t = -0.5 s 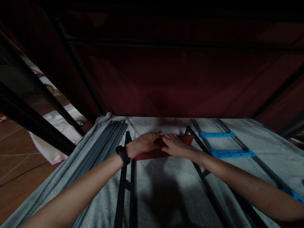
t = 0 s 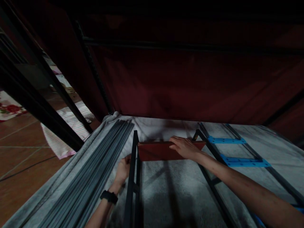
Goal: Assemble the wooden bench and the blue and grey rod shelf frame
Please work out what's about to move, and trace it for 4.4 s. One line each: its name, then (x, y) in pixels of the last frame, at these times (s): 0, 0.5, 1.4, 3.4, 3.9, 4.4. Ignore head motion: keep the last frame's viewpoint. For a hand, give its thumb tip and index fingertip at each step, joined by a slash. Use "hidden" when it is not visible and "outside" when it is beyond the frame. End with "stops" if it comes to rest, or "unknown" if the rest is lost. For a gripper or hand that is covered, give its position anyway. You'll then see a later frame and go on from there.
reddish-brown wooden board: (169, 151) (171, 151) (172, 150) (174, 150) (175, 152) (176, 152)
black metal bench side frame: (133, 181) (136, 179) (136, 177) (140, 176) (140, 177) (140, 179)
left hand: (137, 160)/(136, 162) (141, 161)/(139, 160) (141, 158)/(139, 161) (145, 159)/(143, 160) unknown
right hand: (172, 146)/(171, 147) (174, 145)/(174, 145) (175, 145)/(174, 145) (177, 145)/(176, 145) (177, 148)/(177, 148) (177, 149)/(179, 151)

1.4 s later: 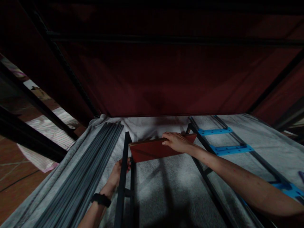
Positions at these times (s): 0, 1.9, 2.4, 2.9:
right hand: (164, 143)/(163, 143) (167, 143)/(165, 143) (167, 145)/(167, 146) (167, 147)/(169, 148)

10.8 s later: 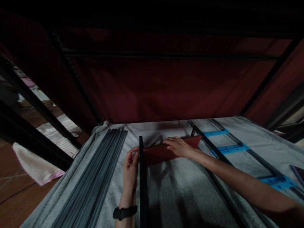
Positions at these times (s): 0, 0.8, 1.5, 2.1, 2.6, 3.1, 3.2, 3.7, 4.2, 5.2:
reddish-brown wooden board: (170, 151) (170, 151) (182, 154) (187, 147) (184, 146) (182, 145) (182, 145) (189, 147) (186, 147) (180, 147)
small metal screw: hidden hidden (194, 201) (243, 138) (207, 135) (206, 132) (205, 132) (206, 134) (205, 133) (200, 131)
left hand: (139, 152)/(138, 151) (132, 152)/(133, 154) (185, 199)/(191, 181) (198, 145)/(195, 137) (203, 137)/(204, 135) (202, 137)/(200, 130) (203, 137)/(199, 130) (207, 137)/(199, 130) (206, 137)/(198, 130) (201, 137)/(199, 130)
right hand: (168, 147)/(163, 146) (167, 150)/(161, 143) (200, 208)/(194, 210) (249, 135)/(238, 137) (209, 133)/(209, 133) (208, 131)/(204, 134) (209, 130)/(205, 133) (207, 130)/(205, 133) (205, 132)/(205, 137) (202, 130)/(199, 138)

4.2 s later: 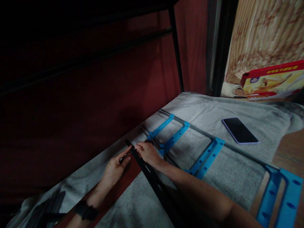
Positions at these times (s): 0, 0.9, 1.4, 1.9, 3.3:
reddish-brown wooden board: (105, 195) (98, 199) (99, 197) hidden (97, 200)

